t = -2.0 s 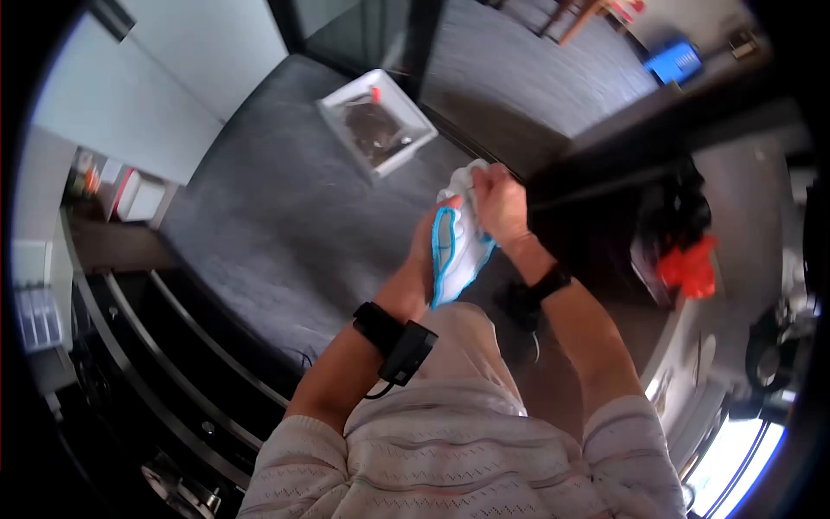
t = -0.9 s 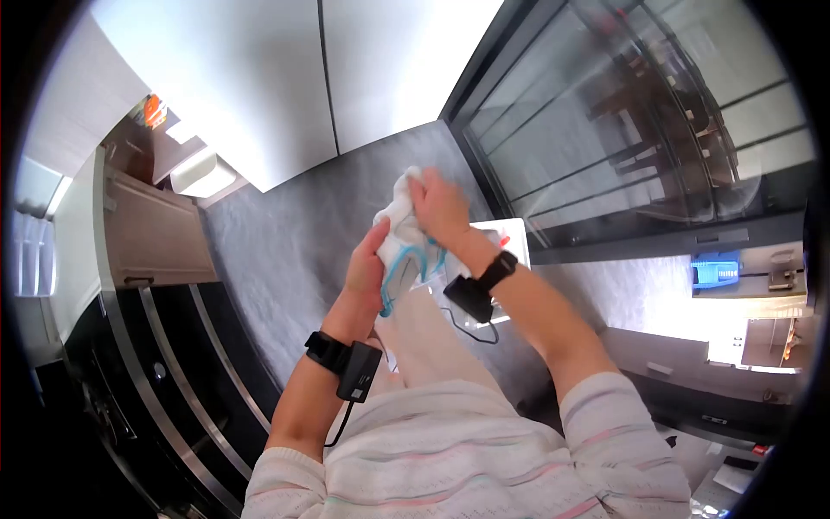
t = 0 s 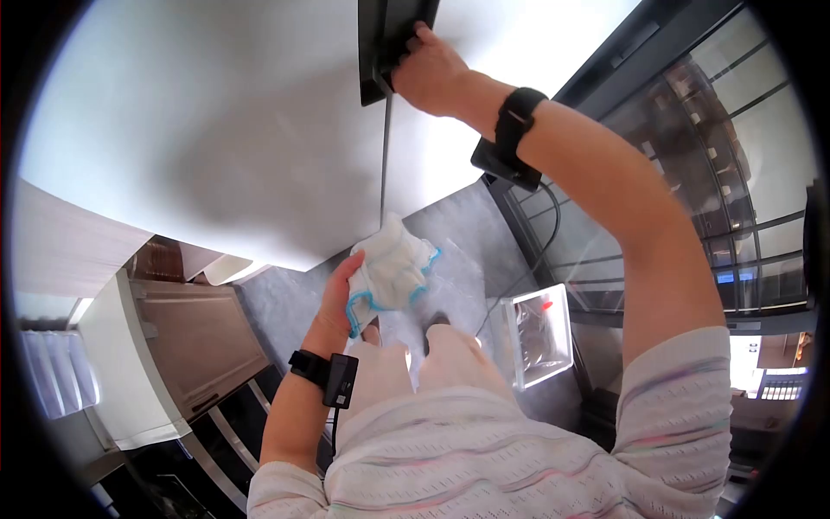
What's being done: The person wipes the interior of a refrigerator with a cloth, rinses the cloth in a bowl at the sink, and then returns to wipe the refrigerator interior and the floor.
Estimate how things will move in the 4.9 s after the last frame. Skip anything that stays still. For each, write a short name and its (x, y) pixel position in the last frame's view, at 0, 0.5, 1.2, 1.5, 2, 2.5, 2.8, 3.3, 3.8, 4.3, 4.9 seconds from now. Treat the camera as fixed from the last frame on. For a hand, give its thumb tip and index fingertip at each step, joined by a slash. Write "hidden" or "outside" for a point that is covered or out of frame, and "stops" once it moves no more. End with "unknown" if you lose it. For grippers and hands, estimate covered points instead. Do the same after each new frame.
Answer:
white cloth with blue trim: (390, 270) (381, 276) (386, 256) (412, 251) (418, 216) (413, 165) (439, 153) (437, 155) (426, 155) (434, 154) (432, 159)
white refrigerator door with black handle: (486, 54) (461, 146) (618, 174) (599, 194) (563, 195) (493, 180) stops
left hand: (360, 249)/(387, 244) (355, 259)/(378, 254) (380, 240)/(392, 245) (410, 238)/(415, 244) (415, 207)/(417, 213) (426, 166)/(420, 153) (447, 163)/(448, 155) (438, 164)/(443, 158) (440, 156)/(436, 155) (444, 153)/(444, 155) (444, 163)/(444, 161)
right hand: (416, 80)/(411, 77) (429, 98)/(414, 90) (580, 286)/(583, 264) (597, 278)/(603, 265) (615, 269)/(617, 267) (496, 249)/(496, 242) (485, 231)/(483, 224) (484, 216)/(482, 208) (488, 220)/(485, 213) stops

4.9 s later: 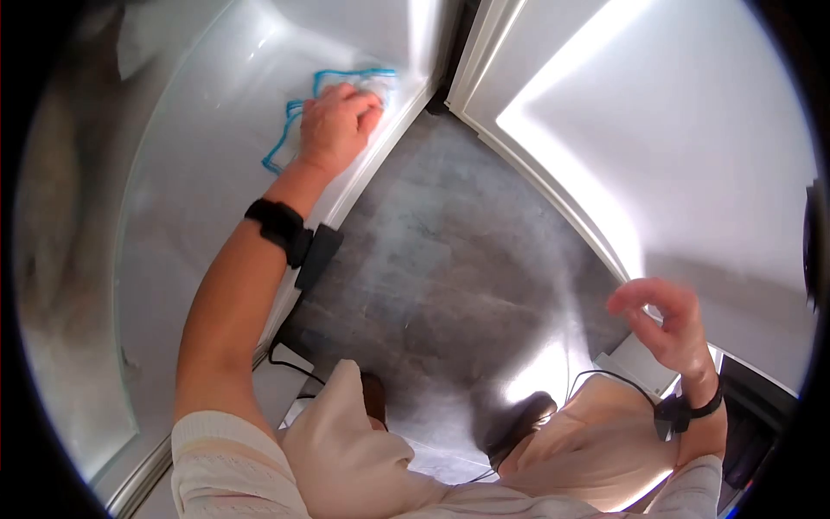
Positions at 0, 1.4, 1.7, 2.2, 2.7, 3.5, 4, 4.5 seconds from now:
white cloth with blue trim: (329, 114) (310, 98) (321, 100) (318, 116) (262, 74) (256, 80) (265, 74) (271, 70)
left hand: (375, 105)/(372, 99) (344, 80)/(349, 72) (365, 84)/(371, 75) (362, 102)/(370, 96) (296, 60)/(292, 46) (288, 65)/(288, 53) (285, 56)/(279, 57) (285, 57)/(278, 56)
right hand: (634, 308)/(622, 299) (623, 317)/(610, 308) (615, 309)/(601, 297) (621, 297)/(607, 289) (627, 304)/(614, 300) (488, 209)/(476, 186) (497, 231)/(487, 201) (498, 233)/(486, 202)

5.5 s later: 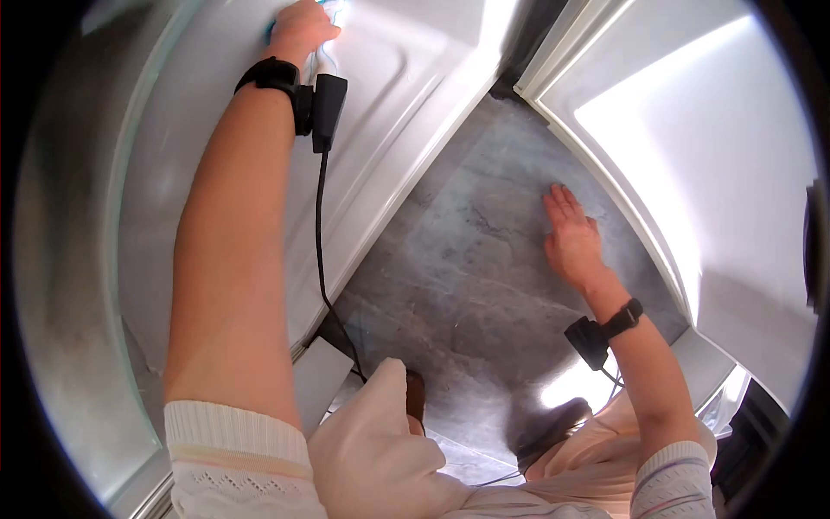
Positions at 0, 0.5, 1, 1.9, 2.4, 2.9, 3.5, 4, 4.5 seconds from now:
white cloth with blue trim: (318, 35) (314, 51) (316, 49) (299, 47) (297, 36) (302, 50) (312, 71) (295, 63) (283, 89)
left hand: (333, 29)/(318, 27) (343, 27)/(341, 27) (336, 27)/(337, 28) (331, 32)/(335, 14) (368, 29)/(338, 3) (318, 14)/(312, 20) (320, 29)/(318, 16) (303, 34)/(312, 12) (292, 52)/(298, 28)

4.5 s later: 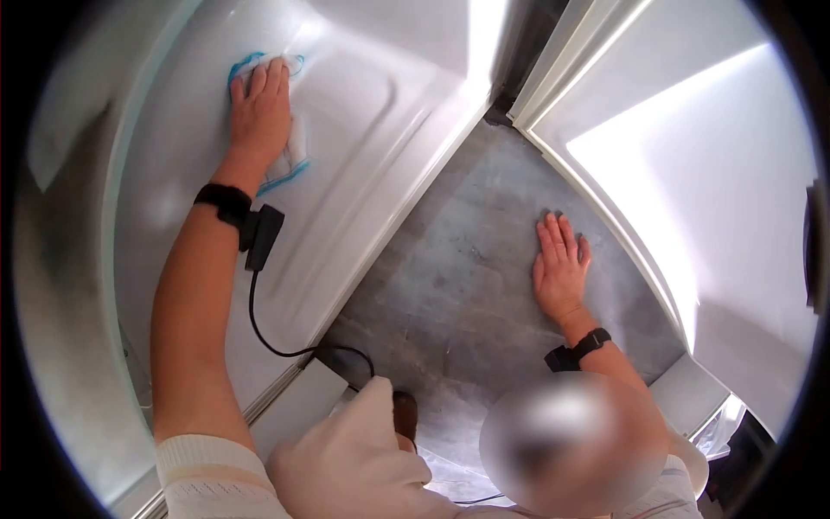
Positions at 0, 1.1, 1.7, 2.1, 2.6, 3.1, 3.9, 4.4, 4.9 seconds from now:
white cloth with blue trim: (275, 119) (308, 95) (307, 97) (308, 106) (311, 126) (303, 43) (271, 56) (273, 41) (295, 42)
left hand: (283, 81)/(288, 56) (300, 52)/(301, 33) (292, 54)/(288, 37) (291, 52)/(295, 62) (297, 85)/(297, 93) (313, 15)/(311, 20) (299, 41)/(301, 26) (295, 43)/(304, 19) (321, 50)/(324, 25)

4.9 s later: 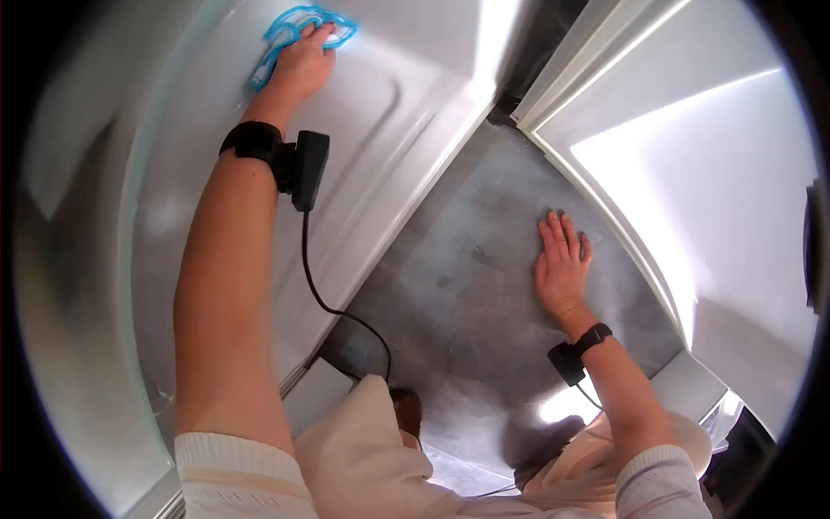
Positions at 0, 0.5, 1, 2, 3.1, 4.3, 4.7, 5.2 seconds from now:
white cloth with blue trim: (298, 42) (299, 70) (353, 93) (379, 84) (372, 107) stops
left hand: (325, 50)/(327, 25) (325, 73)/(336, 50) (382, 91)/(393, 69) (426, 80)/(426, 65) (421, 96)/(412, 79) (420, 91)/(393, 82) stops

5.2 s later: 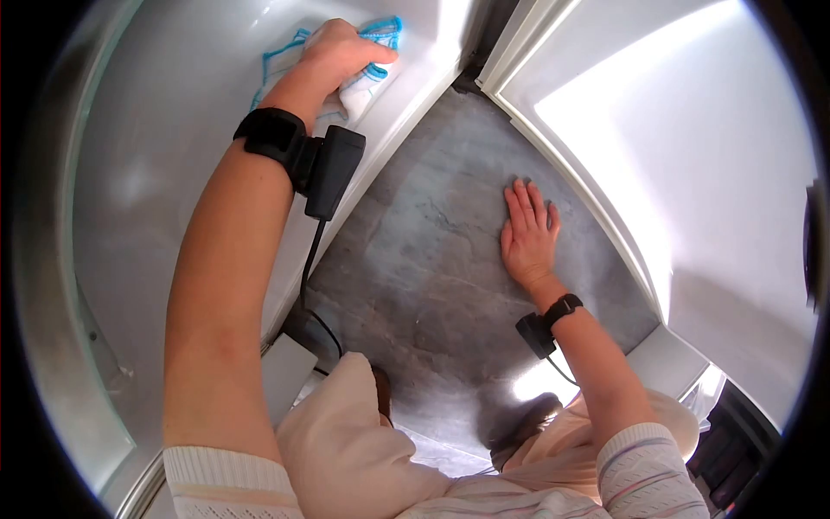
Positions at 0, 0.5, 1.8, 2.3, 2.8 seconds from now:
white cloth with blue trim: (335, 71) (329, 73) (304, 111) (220, 171) (241, 132)
left hand: (389, 56)/(364, 48) (382, 58)/(360, 44) (344, 86)/(337, 71) (253, 150)/(239, 130) (276, 105)/(268, 92)

